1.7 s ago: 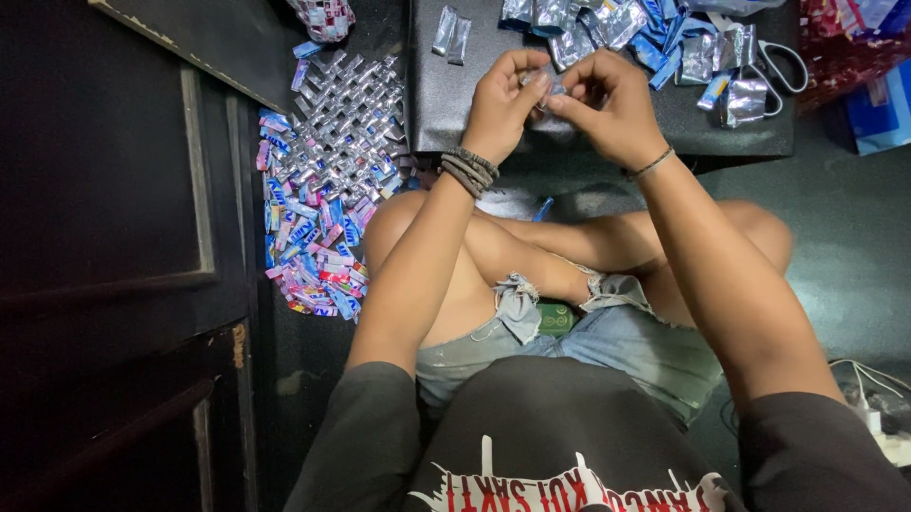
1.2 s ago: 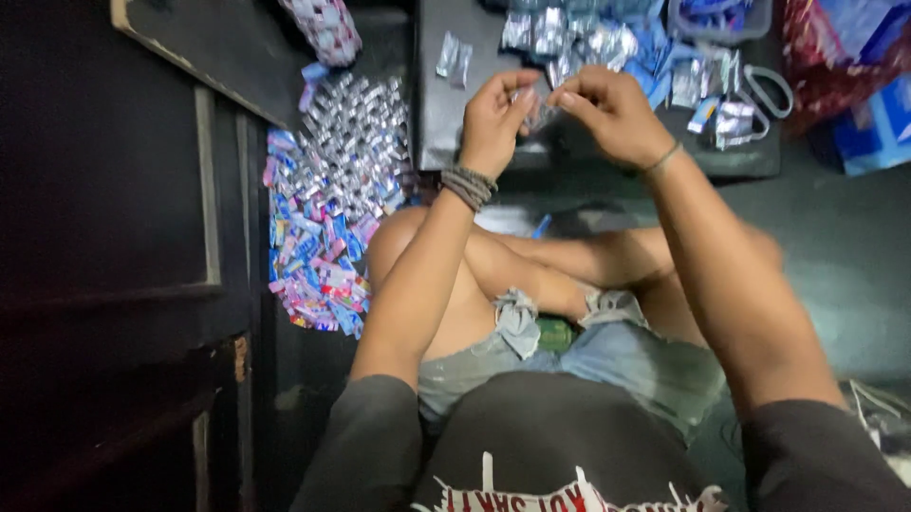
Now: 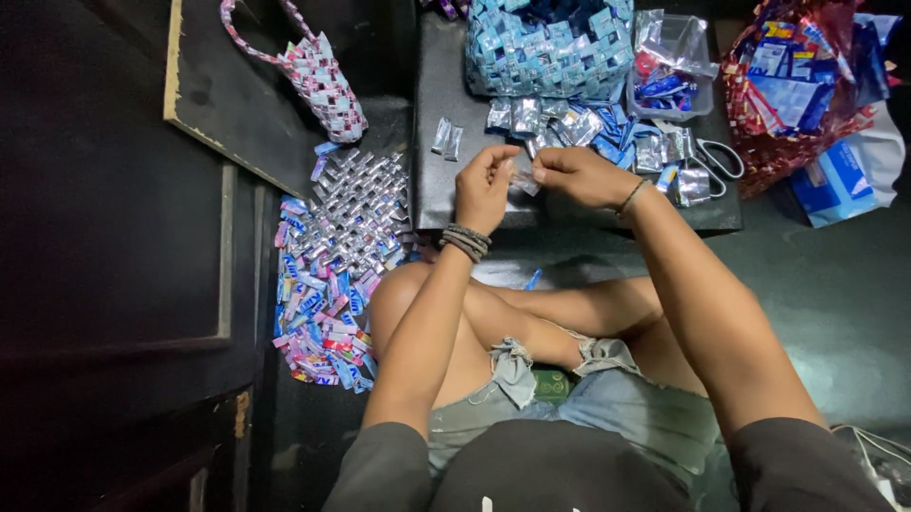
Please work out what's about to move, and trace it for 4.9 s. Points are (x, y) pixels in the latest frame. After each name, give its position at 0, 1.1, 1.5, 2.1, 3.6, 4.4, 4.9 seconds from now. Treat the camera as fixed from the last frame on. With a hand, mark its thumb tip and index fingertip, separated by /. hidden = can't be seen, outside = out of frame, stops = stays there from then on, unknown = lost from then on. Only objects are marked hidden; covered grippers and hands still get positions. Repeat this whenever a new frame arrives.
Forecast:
small silver foil wrapper: (525, 176) (541, 176) (540, 164) (537, 170) (540, 179) (538, 179) (547, 174)
left hand: (505, 161)/(515, 148) (528, 172)/(536, 169) (517, 168)/(526, 163) (521, 165)/(534, 156) (534, 173)/(531, 175) (519, 179)/(523, 183) (521, 172)/(538, 162)
right hand: (533, 174)/(543, 184) (553, 173)/(554, 172) (558, 151)/(558, 144) (549, 163)/(542, 168) (538, 175)/(539, 168) (542, 175)/(541, 160) (549, 170)/(549, 153)

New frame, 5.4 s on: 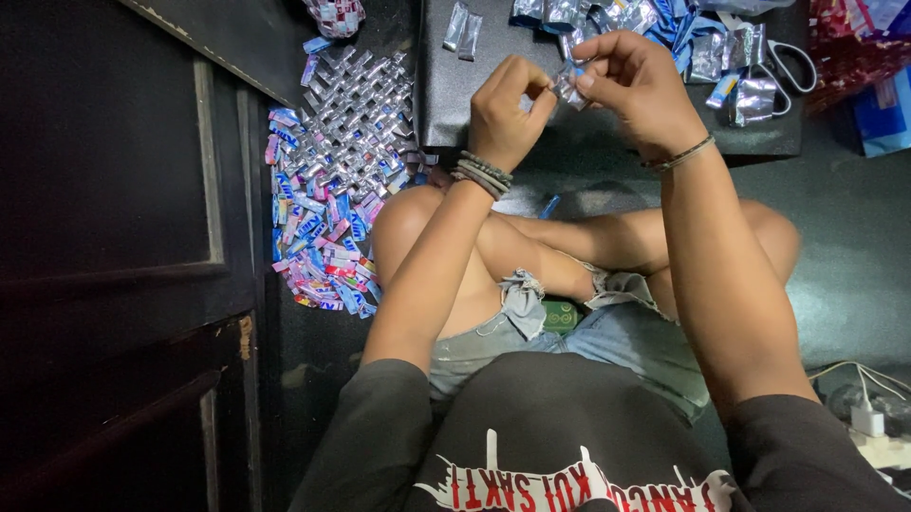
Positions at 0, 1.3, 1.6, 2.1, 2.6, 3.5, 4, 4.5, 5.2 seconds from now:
small silver foil wrapper: (569, 85) (566, 72) (567, 76) (547, 92) (551, 95) (559, 85) (566, 95) (556, 79) (561, 85)
left hand: (540, 84)/(540, 93) (543, 75)/(544, 70) (558, 79)/(559, 79) (556, 96)/(557, 83) (549, 84)/(556, 74) (546, 77)/(553, 73) (553, 88)/(561, 81) (544, 82)/(549, 78) (543, 91)/(538, 100)
right hand: (575, 78)/(576, 57) (576, 76)/(582, 57) (559, 85)/(566, 69) (569, 83)/(564, 69) (561, 96)/(562, 100) (569, 76)/(574, 68) (580, 78)/(584, 58) (552, 80)/(565, 89) (583, 85)/(589, 102)

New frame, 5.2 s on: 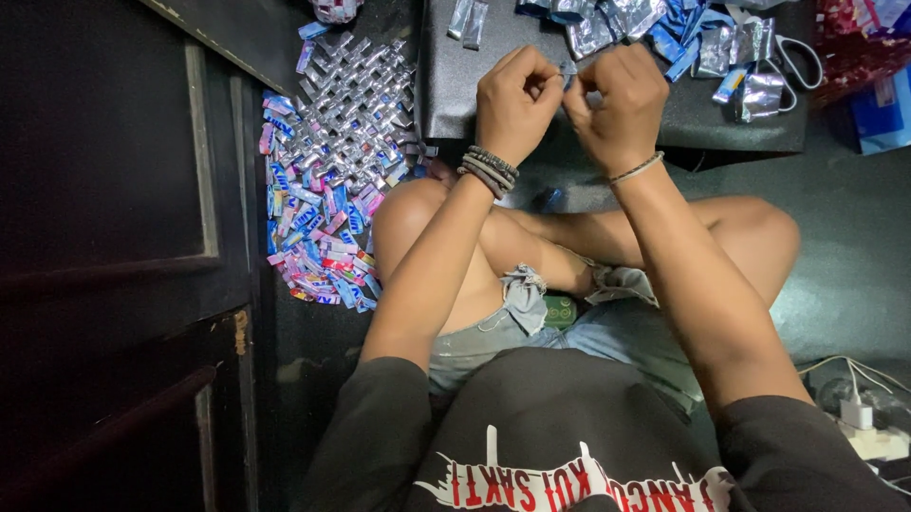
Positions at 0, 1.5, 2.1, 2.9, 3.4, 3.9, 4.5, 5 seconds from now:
small silver foil wrapper: (567, 74) (578, 82) (575, 89) (574, 87) (560, 93) (570, 107) (564, 103) (561, 93)
left hand: (548, 80)/(543, 89) (561, 88)/(556, 99) (566, 91)/(558, 102) (564, 79)/(570, 73) (558, 78)/(564, 55) (566, 95)/(563, 100) (556, 87)/(569, 60) (551, 86)/(564, 51)
right hand: (589, 74)/(595, 92) (599, 81)/(606, 87) (578, 88)/(585, 89) (591, 60)/(589, 60) (572, 87)/(577, 88) (584, 104)/(596, 102) (567, 116)/(574, 107) (573, 100)/(580, 105)

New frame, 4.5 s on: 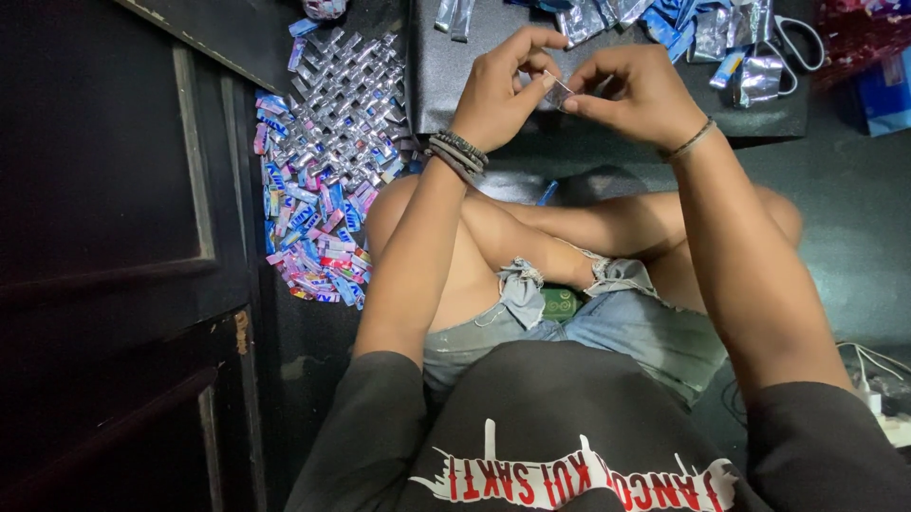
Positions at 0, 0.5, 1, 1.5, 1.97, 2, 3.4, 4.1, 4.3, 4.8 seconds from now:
small silver foil wrapper: (559, 91) (557, 81) (554, 77) (548, 64) (545, 68) (542, 72) (558, 72) (577, 62) (560, 73) (552, 67)
left hand: (550, 75)/(563, 46) (546, 73)/(558, 37) (543, 63)/(534, 87) (532, 58)/(529, 71) (539, 58)/(534, 69) (538, 57)/(533, 69) (530, 61)/(544, 68) (556, 77)/(542, 102) (548, 64)/(549, 53) (537, 61)/(539, 65)
right hand: (563, 104)/(571, 95) (569, 87)/(577, 92) (562, 70)/(577, 73) (541, 60)/(543, 72) (554, 60)/(555, 65) (556, 60)/(555, 64) (575, 54)/(572, 69) (570, 58)/(583, 68) (557, 71)/(569, 74) (571, 57)/(559, 56)

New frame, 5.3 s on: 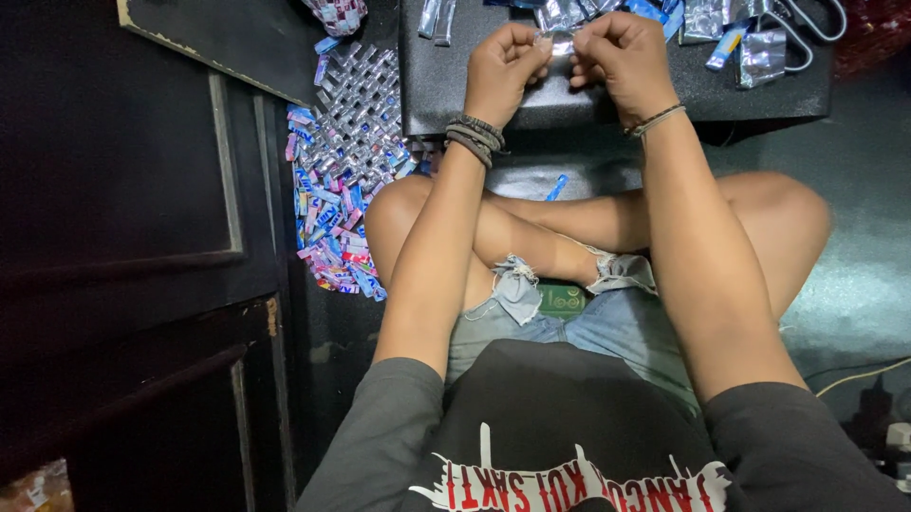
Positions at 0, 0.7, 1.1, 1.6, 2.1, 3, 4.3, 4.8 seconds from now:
left hand: (548, 46)/(545, 46) (539, 55)/(545, 51) (547, 49)/(548, 51) (546, 57)/(547, 52) (541, 53)/(545, 32) (553, 42)/(555, 64) stops
right hand: (574, 35)/(577, 46) (583, 50)/(576, 50) (586, 53)/(576, 58) (599, 28)/(588, 29) (572, 45)/(572, 55) (562, 42)/(565, 57) (581, 30)/(578, 55) (593, 17)/(579, 56)

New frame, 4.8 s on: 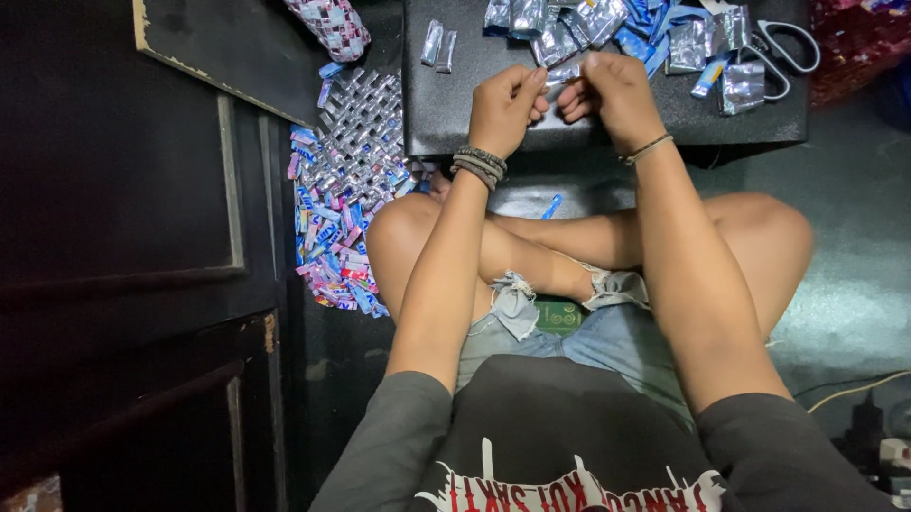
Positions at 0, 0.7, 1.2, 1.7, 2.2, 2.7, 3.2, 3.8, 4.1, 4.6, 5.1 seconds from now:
left hand: (543, 73)/(542, 99) (536, 79)/(544, 96) (559, 76)/(554, 99) (545, 70)/(553, 92) (543, 72)/(550, 88) (552, 64)/(559, 91) (570, 76)/(569, 61) (573, 78)/(570, 85) (569, 71)/(561, 44) (559, 69)/(555, 60) (560, 72)/(561, 60)
right hand: (583, 55)/(570, 89) (569, 69)/(565, 91) (570, 69)/(560, 88) (574, 61)/(571, 84) (557, 70)/(565, 80) (588, 61)/(576, 76) (606, 54)/(588, 73) (584, 78)/(584, 62) (595, 75)/(600, 63) (583, 81)/(574, 75) (578, 77)/(574, 76)

